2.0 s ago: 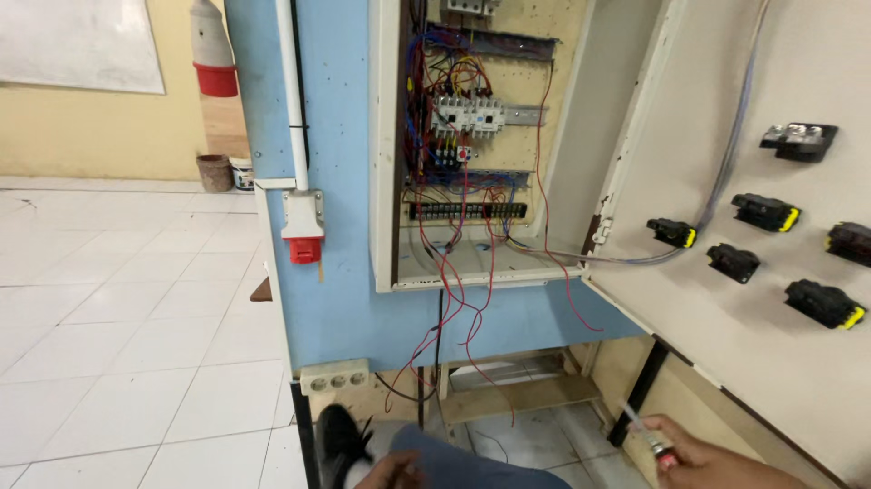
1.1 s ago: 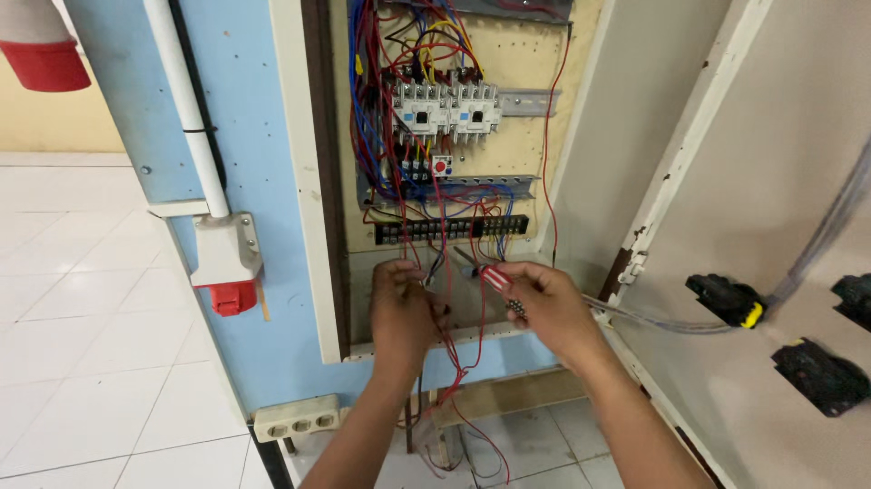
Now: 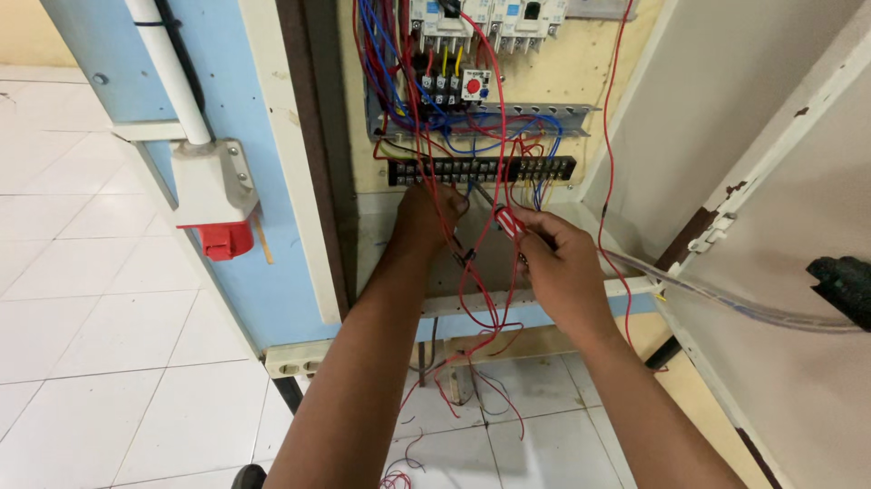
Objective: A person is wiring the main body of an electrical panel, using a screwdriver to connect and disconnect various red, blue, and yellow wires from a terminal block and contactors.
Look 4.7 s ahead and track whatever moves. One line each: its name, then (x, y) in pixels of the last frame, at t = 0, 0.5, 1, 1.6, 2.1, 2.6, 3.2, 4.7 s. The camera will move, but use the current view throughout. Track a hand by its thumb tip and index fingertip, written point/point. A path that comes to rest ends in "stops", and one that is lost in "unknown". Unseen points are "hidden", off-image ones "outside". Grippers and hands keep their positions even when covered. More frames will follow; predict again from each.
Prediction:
screwdriver with stars-and-stripes handle: (509, 223) (508, 223) (508, 222) (500, 214) (500, 224) (496, 224) (489, 232) (489, 229)
black multi-core power cable: (434, 337) (430, 338) (429, 338) (417, 344) (374, 357) (369, 363) (396, 362) (376, 359)
left hand: (462, 207)/(465, 207) (457, 202)/(460, 203) (462, 204)/(464, 205) (515, 191)/(498, 218) (511, 207)/(520, 236) (523, 206)/(531, 216) (527, 204)/(535, 215) (496, 210)/(503, 222)
right hand: (528, 241)/(511, 218) (527, 246)/(507, 221) (525, 241)/(508, 218) (490, 240)/(489, 228) (497, 231)/(507, 223) (500, 250)/(505, 219) (492, 262)/(517, 238) (496, 255)/(493, 221)

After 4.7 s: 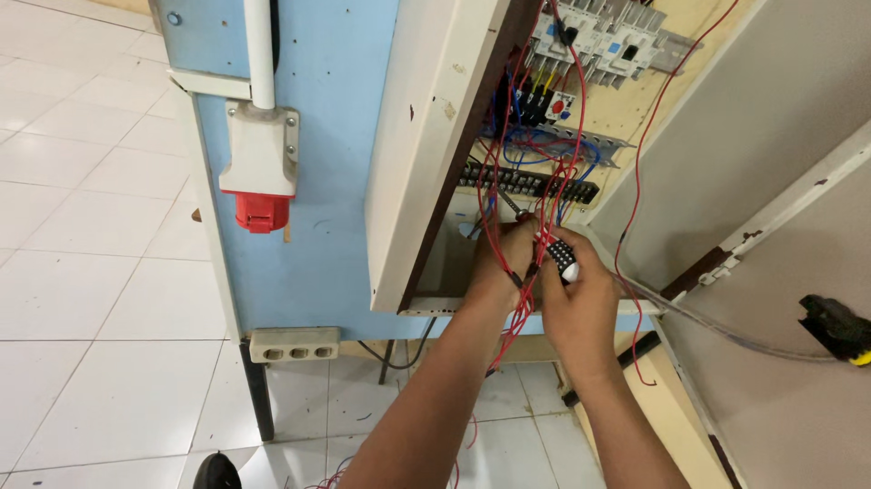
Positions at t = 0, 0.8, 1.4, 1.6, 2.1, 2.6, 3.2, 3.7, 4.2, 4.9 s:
screwdriver with stars-and-stripes handle: (544, 238) (546, 237) (522, 233) (524, 235) (521, 233) (527, 244) (534, 242) (536, 238) (551, 239) (550, 232)
black multi-core power cable: (415, 353) (414, 349) (411, 351) (412, 351) (414, 355) (414, 355) (413, 354) (412, 357) (434, 342) (389, 347)
left hand: (546, 221)/(544, 233) (542, 220)/(542, 233) (535, 204)/(538, 213) (530, 206)/(520, 225) (527, 190)/(538, 209) (533, 196)/(536, 212) (534, 220)/(538, 227) (532, 209)/(529, 208) (449, 379)/(464, 348) (431, 313)/(434, 304)
right hand: (548, 264)/(549, 231) (547, 262)/(549, 231) (521, 275)/(536, 229) (520, 269)/(530, 251) (522, 255)/(530, 226) (539, 271)/(541, 231) (531, 266)/(532, 236) (538, 264)/(546, 225) (568, 252)/(559, 245) (566, 250)/(562, 234)

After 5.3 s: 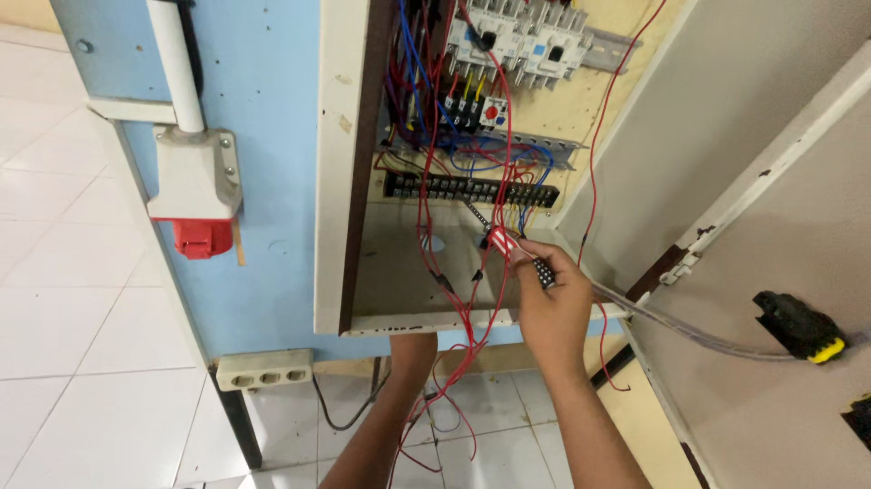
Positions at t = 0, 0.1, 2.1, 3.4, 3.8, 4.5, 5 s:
screwdriver with stars-and-stripes handle: (504, 242) (506, 242) (586, 467) (560, 245) (556, 242) (569, 244) (562, 250)
black multi-core power cable: (357, 416) (344, 433) (288, 416) stops
left hand: (419, 315)/(423, 314) (416, 319)/(420, 319) (410, 441)/(425, 446) (546, 220)/(545, 238) (545, 222)/(538, 238) (571, 214)/(560, 241) (557, 218)/(564, 238)
right hand: (524, 259)/(519, 241) (525, 258)/(520, 241) (614, 481)/(577, 464) (556, 262)/(561, 235) (567, 249)/(565, 242) (560, 255)/(608, 225) (561, 272)/(576, 237)

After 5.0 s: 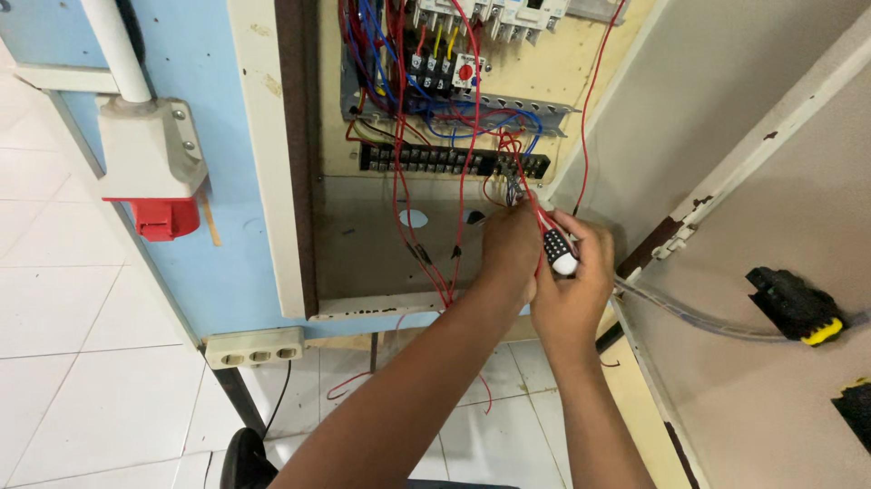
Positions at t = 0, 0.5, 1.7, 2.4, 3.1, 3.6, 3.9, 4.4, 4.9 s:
left hand: (541, 191)/(551, 212) (551, 196)/(556, 222) (548, 190)/(549, 216) (556, 188)/(559, 210) (551, 183)/(553, 208) (559, 197)/(562, 212) (556, 194)/(562, 209) (553, 194)/(560, 219) (565, 181)/(570, 214)
right hand: (544, 248)/(558, 211) (556, 248)/(563, 222) (543, 242)/(539, 229) (558, 244)/(587, 207) (553, 245)/(562, 211) (565, 243)/(568, 223) (561, 240)/(564, 223) (552, 246)/(548, 234) (561, 246)/(560, 223)

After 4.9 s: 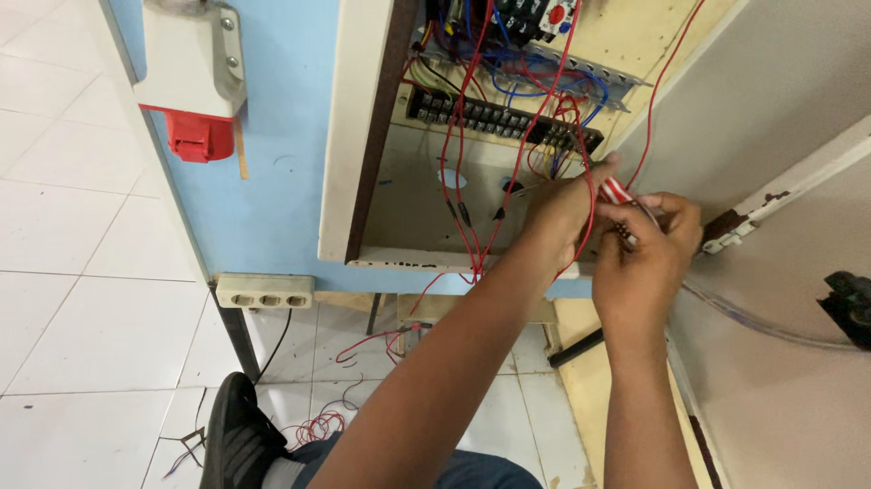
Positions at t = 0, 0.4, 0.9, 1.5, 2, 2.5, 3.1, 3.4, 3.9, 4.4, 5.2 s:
left hand: (621, 156)/(617, 192) (607, 162)/(608, 177) (629, 156)/(625, 187) (624, 169)/(620, 200) (619, 168)/(616, 200) (619, 166)/(611, 204) (618, 171)/(604, 183) (608, 165)/(606, 191) (614, 162)/(618, 196) stops
right hand: (609, 222)/(614, 197) (624, 226)/(658, 191) (602, 223)/(631, 181) (609, 230)/(621, 191) (611, 227)/(619, 189) (609, 217)/(618, 185) (624, 230)/(636, 181) (595, 242)/(632, 189) (606, 232)/(620, 197) stops

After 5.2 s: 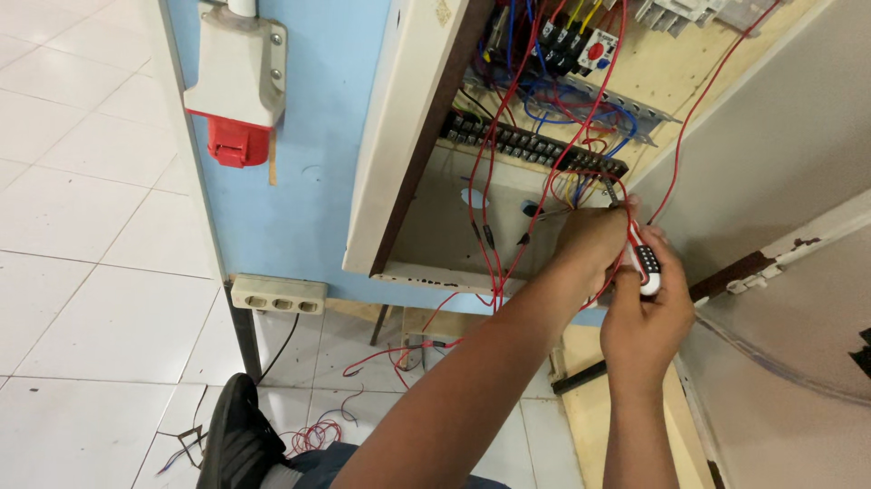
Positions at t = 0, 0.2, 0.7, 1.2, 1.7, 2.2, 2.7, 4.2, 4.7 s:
screwdriver with stars-and-stripes handle: (636, 236) (635, 236) (634, 236) (634, 235) (655, 250) (663, 245) (668, 249) (644, 257) (645, 261)
bunch of blue wires: (513, 43) (513, 43) (513, 43) (513, 43) (513, 43) outside outside outside outside
left hand: (639, 198)/(641, 225) (639, 197)/(640, 226) (637, 205)/(630, 232) (633, 206)/(635, 222) (662, 165)/(657, 164) (626, 132)/(625, 135) (631, 136)/(628, 130) (495, 21)/(504, 11) outside
right hand: (631, 269)/(642, 232) (631, 267)/(645, 232) (627, 272)/(648, 229) (628, 266)/(652, 228) (661, 265)/(665, 245) (669, 271)/(666, 250) (670, 274)/(669, 253) (663, 280)/(660, 263) (663, 282)/(661, 263)

